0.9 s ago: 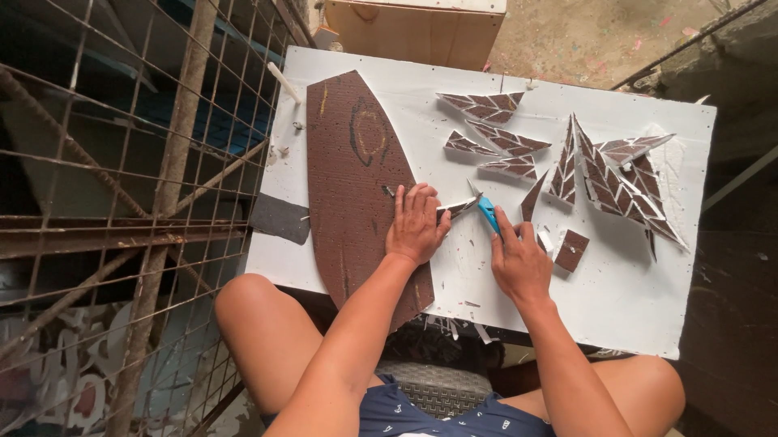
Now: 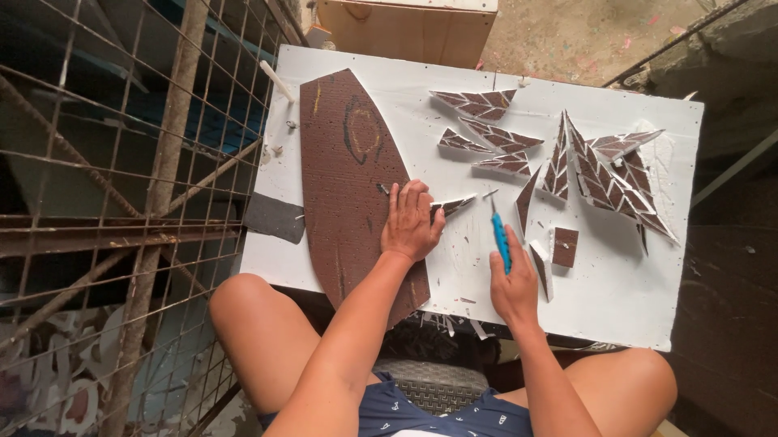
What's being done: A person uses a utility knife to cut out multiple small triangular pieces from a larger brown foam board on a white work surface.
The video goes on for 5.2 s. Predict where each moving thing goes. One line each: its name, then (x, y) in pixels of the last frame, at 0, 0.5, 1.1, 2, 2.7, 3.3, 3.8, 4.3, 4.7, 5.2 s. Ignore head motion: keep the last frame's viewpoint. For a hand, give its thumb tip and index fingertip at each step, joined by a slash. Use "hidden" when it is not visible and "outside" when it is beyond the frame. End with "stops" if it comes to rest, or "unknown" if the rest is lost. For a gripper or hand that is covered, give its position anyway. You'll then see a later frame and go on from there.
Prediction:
blue utility knife: (501, 240) (503, 190) (507, 200) (451, 234) (458, 231) (463, 226) (469, 223) (470, 219) (473, 219) (478, 214)
right hand: (495, 252)/(505, 225) (474, 203)/(488, 190) (485, 204)/(495, 200) (450, 261)/(455, 232) (460, 257)/(462, 229) (468, 249)/(468, 224) (474, 245)/(474, 221) (476, 241)/(476, 217) (478, 241)/(479, 217) (483, 237)/(483, 212)

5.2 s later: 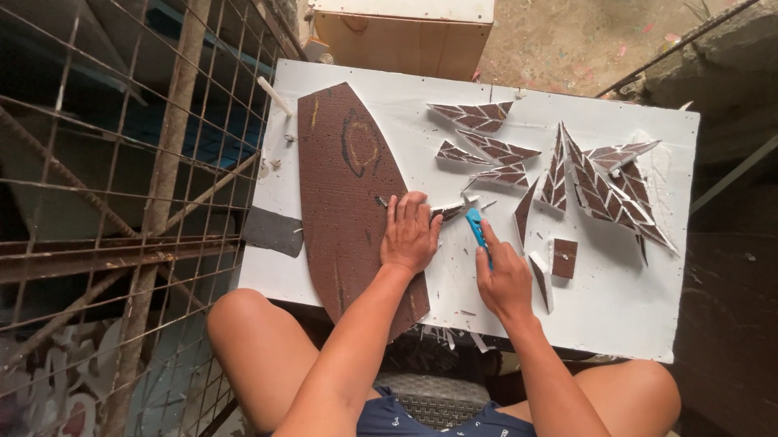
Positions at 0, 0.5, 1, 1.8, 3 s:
blue utility knife: (477, 226) (474, 204) (469, 223) (452, 250) (450, 246)
right hand: (482, 250)/(481, 224) (460, 220)/(476, 192) (453, 234)/(475, 205) (453, 267)/(453, 242) (450, 261)/(454, 240)

